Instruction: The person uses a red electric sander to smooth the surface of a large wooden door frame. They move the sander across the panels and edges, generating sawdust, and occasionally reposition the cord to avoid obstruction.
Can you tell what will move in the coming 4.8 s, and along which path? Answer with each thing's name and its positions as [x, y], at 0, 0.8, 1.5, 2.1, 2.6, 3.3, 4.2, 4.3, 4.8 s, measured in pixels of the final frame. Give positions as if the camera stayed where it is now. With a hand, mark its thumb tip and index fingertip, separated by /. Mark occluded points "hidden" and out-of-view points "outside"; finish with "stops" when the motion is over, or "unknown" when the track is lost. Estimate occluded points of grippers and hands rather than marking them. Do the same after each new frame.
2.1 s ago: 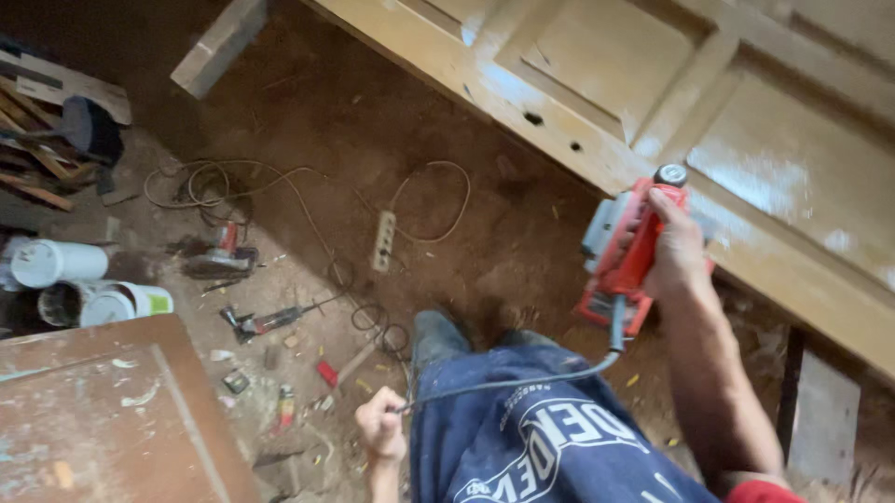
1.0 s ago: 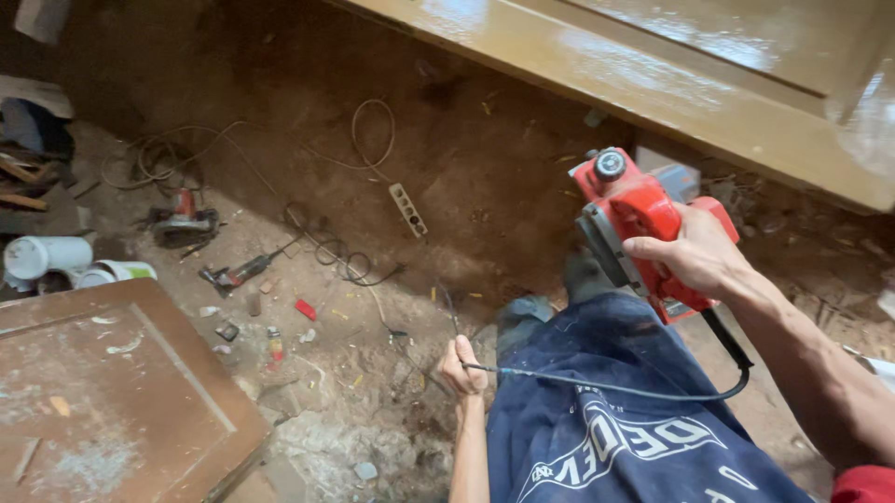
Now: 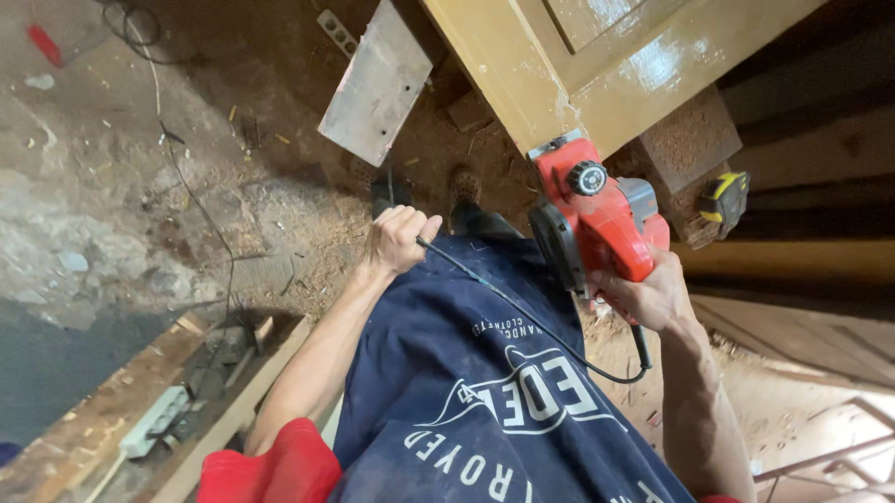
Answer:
red electric planer: [593, 224] [567, 170] [527, 113] [496, 53] [473, 21] outside outside outside outside
black power cord: [520, 310] [520, 275] [490, 233] [468, 173] [452, 156] [446, 111] [401, 58] [386, 46] outside
left hand: [438, 218]/[417, 231] [413, 185]/[406, 205] [344, 139]/[348, 161] [327, 80]/[331, 106] [312, 81]/[322, 102] [306, 61]/[325, 82] [292, 48]/[324, 77] [287, 28]/[306, 51] outside
right hand: [595, 279]/[602, 276] [579, 220]/[586, 214] [546, 157]/[546, 146] [508, 89]/[503, 73] [490, 53]/[490, 44] outside outside outside outside

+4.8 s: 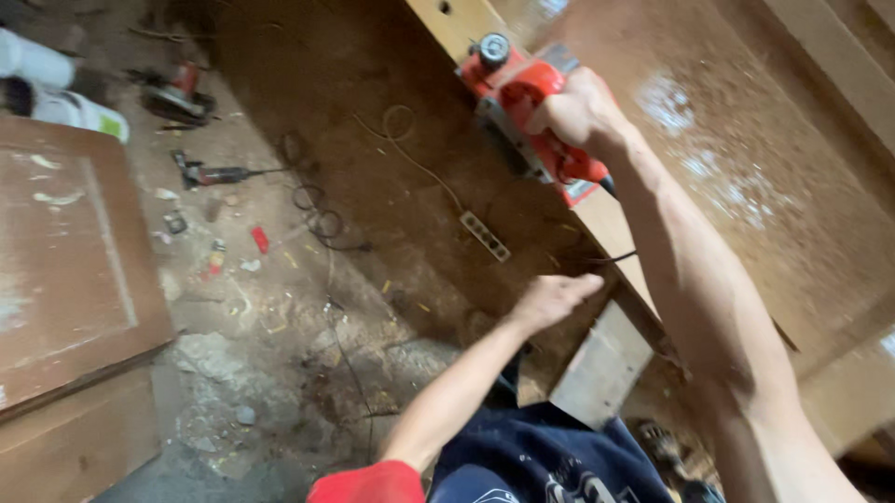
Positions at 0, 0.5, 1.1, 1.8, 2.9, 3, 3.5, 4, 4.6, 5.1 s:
red electric planer: [529, 112] [491, 70] [446, 14] outside outside outside outside outside outside outside
black power cord: [613, 260] [591, 210] [561, 175] [494, 113] [421, 1] outside outside outside outside outside
left hand: [595, 280]/[585, 291] [613, 214]/[584, 221] [608, 212]/[578, 236] [517, 97]/[497, 114] outside outside outside outside outside outside
right hand: [536, 123]/[542, 120] [498, 71]/[489, 63] [453, 22]/[447, 8] outside outside outside outside outside outside outside

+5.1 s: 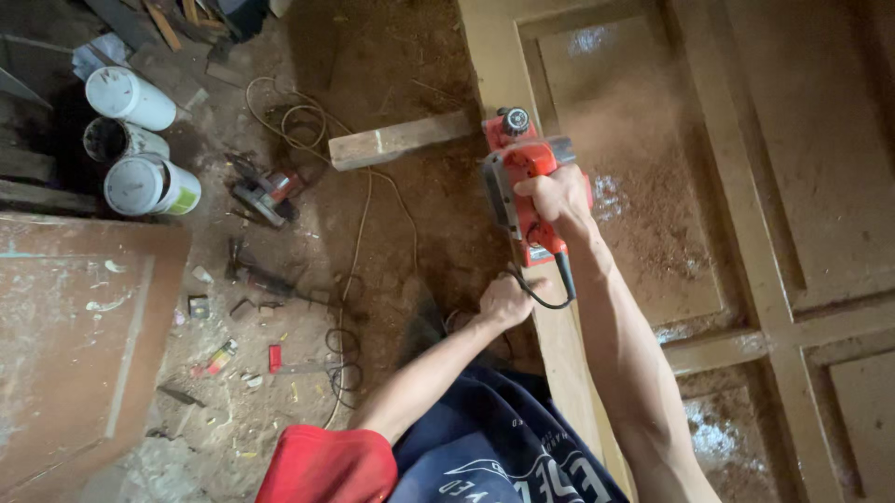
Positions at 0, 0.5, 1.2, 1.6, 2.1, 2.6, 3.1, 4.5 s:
red electric planer: [526, 182] [513, 118] [490, 23] [477, 1] outside [639, 353] outside outside
black power cord: [545, 303] [533, 247] [524, 181] [517, 161] [500, 126] [487, 392] outside outside
left hand: [548, 285]/[538, 281] [532, 222]/[523, 220] [526, 178]/[494, 188] [526, 177]/[495, 194] [510, 190]/[486, 205] [480, 372]/[480, 360] [432, 481]/[435, 472] outside
right hand: [523, 188]/[532, 189] [506, 121]/[511, 115] [485, 29]/[495, 21] outside outside [672, 345]/[669, 339] outside outside

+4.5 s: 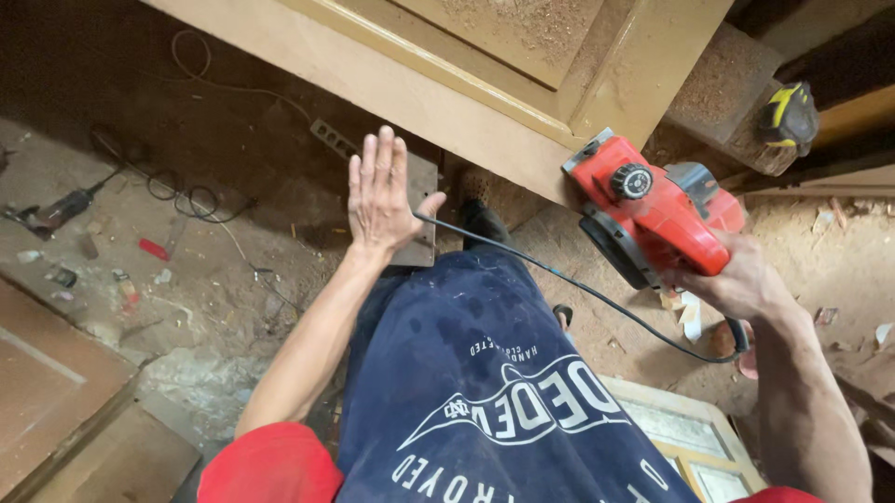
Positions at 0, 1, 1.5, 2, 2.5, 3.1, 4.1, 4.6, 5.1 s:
red electric planer: [650, 212] [547, 135] [456, 103] [349, 49] [269, 20] outside outside outside outside
black power cord: [573, 284] [522, 228] [494, 187] [463, 127] [400, 104] outside outside outside outside
left hand: [440, 195]/[394, 138] [375, 165]/[346, 138] [363, 160]/[347, 133] [370, 158]/[357, 136] [364, 156]/[352, 136] [187, 28]/[173, 20] [186, 10]/[179, 17] [133, 27]/[149, 32] outside
right hand: [676, 282]/[677, 263] [581, 183]/[582, 171] [480, 123]/[468, 112] [383, 77]/[360, 58] [296, 33]/[296, 25] outside outside outside outside

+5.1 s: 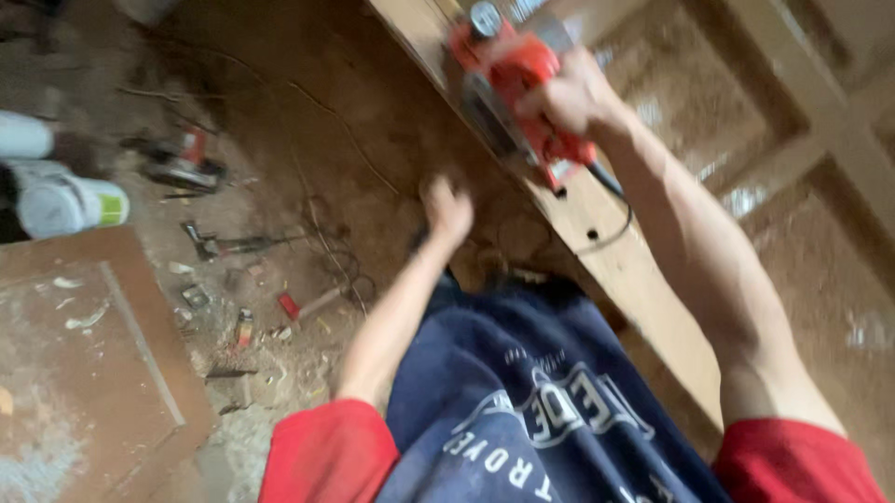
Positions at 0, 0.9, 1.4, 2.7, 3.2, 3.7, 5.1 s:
red electric planer: [515, 95] outside outside outside outside outside outside
black power cord: [610, 240] [498, 140] [440, 42] outside outside outside outside
left hand: [460, 184]/[451, 172] [346, 13]/[370, 4] outside/[367, 28] outside outside outside outside
right hand: [524, 109]/[525, 84] outside outside outside outside outside outside

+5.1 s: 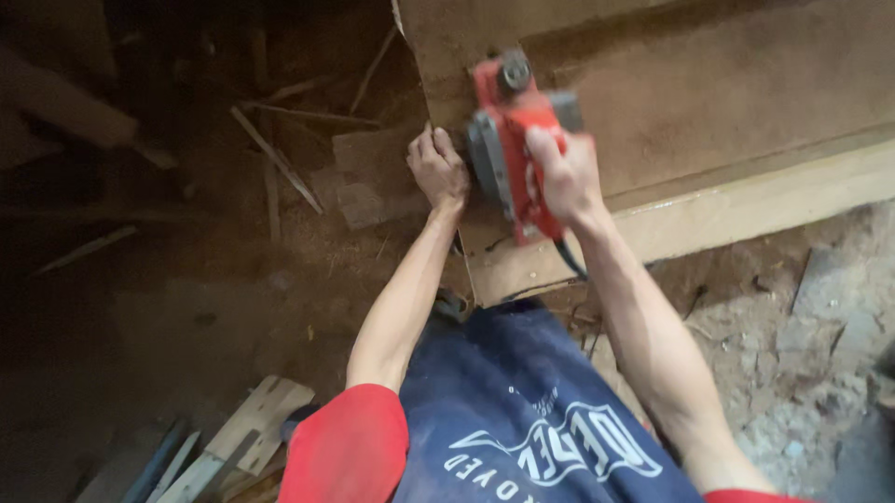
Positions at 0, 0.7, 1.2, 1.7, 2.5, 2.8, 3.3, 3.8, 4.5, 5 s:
red electric planer: [520, 151] outside outside outside [497, 280] [484, 283] [456, 226] [440, 188] [415, 77] outside
black power cord: [573, 263] [536, 93] [548, 68] [543, 70] [543, 404] [523, 408] [506, 342] [497, 263] [479, 174] [460, 86]
left hand: [439, 129]/[427, 122] [436, 74]/[412, 64] [453, 70]/[410, 64] [444, 70]/[409, 67] [376, 175]/[384, 171] [371, 208]/[381, 202] [392, 212]/[401, 204] [418, 221]/[421, 207] [462, 191]/[435, 172] [457, 123]/[422, 109]
right hand: [536, 132]/[530, 159] outside outside outside [512, 297]/[511, 311] [497, 300]/[496, 306] [469, 216]/[466, 237] [456, 127]/[454, 151] [414, 1]/[420, 29] outside

